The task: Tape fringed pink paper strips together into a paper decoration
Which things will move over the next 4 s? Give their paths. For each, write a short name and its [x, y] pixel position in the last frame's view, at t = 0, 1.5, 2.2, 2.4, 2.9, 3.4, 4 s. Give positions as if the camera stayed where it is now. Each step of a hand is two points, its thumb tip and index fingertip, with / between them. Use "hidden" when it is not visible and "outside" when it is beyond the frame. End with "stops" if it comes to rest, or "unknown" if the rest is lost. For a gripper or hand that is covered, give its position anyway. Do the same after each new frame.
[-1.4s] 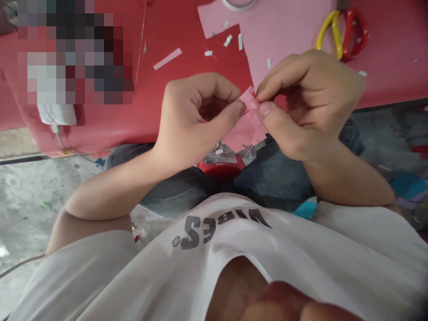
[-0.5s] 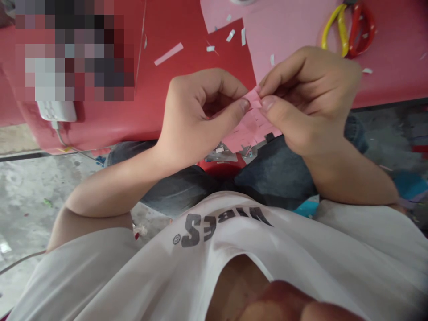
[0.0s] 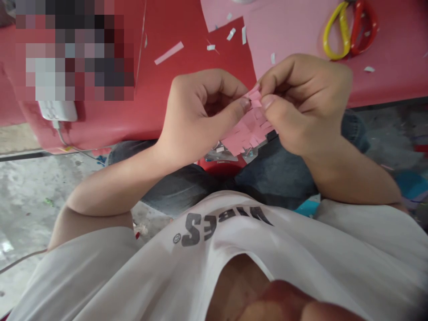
fringed pink paper piece: [249, 125] [253, 124] [254, 101] [260, 103] [261, 101] [257, 89] [253, 87]
left hand: [264, 111]/[251, 108] [265, 121]/[256, 108] [253, 89]/[240, 78] [248, 104]/[246, 60] [251, 117]/[275, 67] [253, 113]/[247, 34] [263, 107]/[243, 44]
right hand: [260, 96]/[258, 104] [261, 89]/[259, 104] [264, 99]/[276, 66] [265, 99]/[277, 63] [269, 97]/[278, 68] [313, 58]/[293, 63] [297, 77]/[288, 81]

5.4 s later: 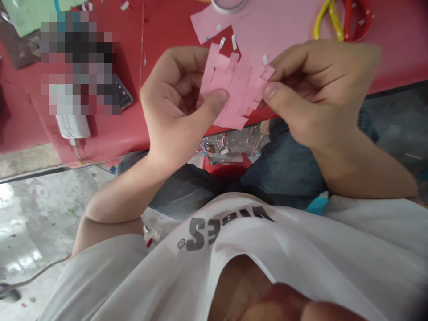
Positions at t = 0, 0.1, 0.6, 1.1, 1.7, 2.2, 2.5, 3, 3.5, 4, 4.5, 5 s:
fringed pink paper piece: [235, 87] [235, 88] [236, 87] [233, 87] [237, 90] [238, 97] [238, 97] [237, 98] stops
left hand: [224, 103]/[221, 64] [224, 104]/[222, 66] [226, 103]/[223, 66] [223, 104]/[220, 62] [235, 109]/[225, 53] [233, 90]/[231, 77] [234, 90]/[230, 67] [234, 104]/[218, 74] [224, 112]/[214, 73] [221, 97]/[216, 74] [224, 107]/[218, 74] [229, 97]/[223, 78]
right hand: [265, 86]/[264, 89] [264, 86]/[263, 89] [254, 89]/[256, 85] [253, 89]/[254, 83] [252, 88]/[254, 90] [258, 85]/[252, 91] [259, 86]/[254, 91] [257, 86]/[253, 95] [257, 89]/[255, 100] [259, 87]/[255, 92] stops

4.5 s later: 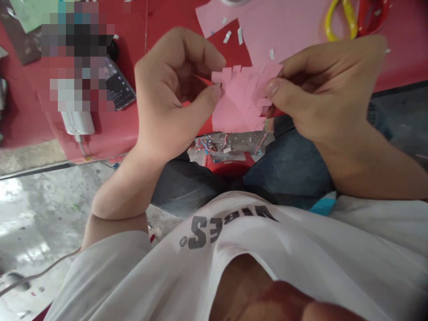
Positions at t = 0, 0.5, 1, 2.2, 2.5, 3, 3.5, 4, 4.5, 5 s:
fringed pink paper piece: [243, 97] [244, 96] [244, 96] [244, 97] [245, 95] [246, 96] [246, 97] [249, 92] [251, 90] [253, 102]
left hand: [230, 102]/[224, 67] [236, 92]/[230, 72] [237, 119]/[231, 61] [241, 101]/[230, 73] [227, 86]/[226, 74] [237, 98]/[230, 70] [226, 94]/[227, 74] [225, 83]/[222, 58] [227, 96]/[223, 62] [240, 85]/[247, 85]
right hand: [268, 81]/[262, 87] [268, 80]/[262, 85] [268, 81]/[262, 88] [268, 81]/[263, 88] [268, 80]/[267, 88] [271, 80]/[268, 86] [273, 80]/[269, 87] [264, 101]/[290, 26] [276, 80]/[285, 41] [270, 81]/[268, 62]

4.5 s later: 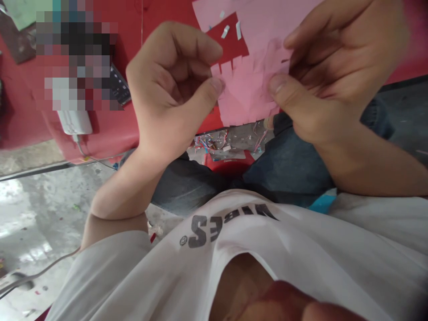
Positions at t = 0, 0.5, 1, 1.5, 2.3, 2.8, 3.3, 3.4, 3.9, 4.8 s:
fringed pink paper piece: [250, 86] [252, 99] [244, 102] [239, 106] [239, 106] [239, 115] [240, 110] [240, 110] [240, 116] [241, 114]
left hand: [225, 92]/[220, 57] [238, 81]/[246, 80] [232, 85]/[246, 86] [223, 87]/[236, 81] [230, 81]/[236, 81] [244, 108]/[245, 97] [239, 98]/[234, 103] [239, 99]/[234, 105] [245, 100]/[238, 100] [257, 98]/[250, 85]
right hand: [275, 76]/[284, 33] [269, 76]/[267, 57] [260, 76]/[253, 64] [254, 82]/[250, 77] [245, 91]/[261, 71] [242, 103]/[259, 79] [251, 95]/[251, 87] [252, 92]/[251, 92] [251, 92]/[251, 94] [247, 98]/[252, 98]

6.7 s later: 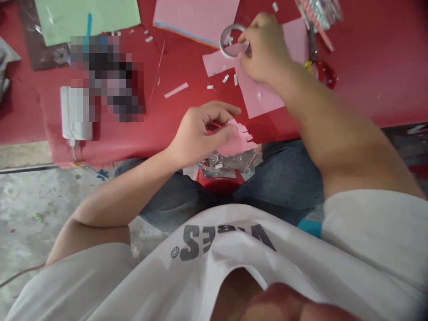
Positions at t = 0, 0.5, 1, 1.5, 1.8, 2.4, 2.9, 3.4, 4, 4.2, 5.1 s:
fringed pink paper piece: [237, 139] [236, 130] [249, 154] [253, 151] [255, 149] [264, 156] [262, 154] [258, 154] [251, 138] [253, 139] [255, 162]
white tape roll: [234, 42] [252, 29] [282, 94] [284, 98] [293, 90] [299, 99] [292, 101] [295, 88] [266, 98] [264, 92] [268, 83]
left hand: [234, 130]/[232, 132] [233, 122]/[225, 125] [252, 157]/[251, 159] [249, 153]/[252, 148] [251, 151]/[251, 149] [264, 159]/[258, 158] [263, 154]/[254, 151] [253, 162]/[251, 155] [254, 129]/[250, 131] [251, 125]/[251, 125] [257, 154]/[242, 152]
right hand: [236, 50]/[242, 35] [237, 67]/[241, 52] [261, 122]/[266, 126] [263, 125]/[273, 133] [266, 122]/[285, 137] [276, 125]/[282, 132] [267, 126]/[289, 138] [267, 113]/[302, 126] [254, 118]/[261, 121] [257, 117]/[262, 122] [261, 85]/[264, 75]

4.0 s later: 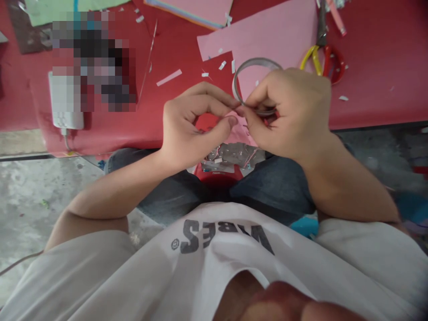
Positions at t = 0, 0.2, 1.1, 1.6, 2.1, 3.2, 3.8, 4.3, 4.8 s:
fringed pink paper piece: [239, 130] [238, 131] [239, 157] [239, 162] [240, 164] [237, 177] [235, 169] [232, 172] hidden
white tape roll: [258, 86] [254, 78] [267, 70] stops
small white piece of tape: hidden hidden [254, 97] [248, 109] [248, 110] hidden hidden hidden hidden
left hand: [241, 120]/[238, 123] [236, 115]/[237, 115] [240, 148]/[227, 145] [242, 158]/[237, 154] [242, 162]/[239, 161] [239, 176]/[235, 176] [238, 169]/[234, 168] [232, 169]/[228, 171] unknown
right hand: [244, 108]/[253, 112] [246, 107]/[253, 113] [259, 73]/[263, 61] [250, 116]/[258, 114] [247, 116]/[260, 120] [236, 130]/[251, 126] [251, 122]/[259, 126] [248, 119]/[256, 124] [248, 118]/[258, 127]

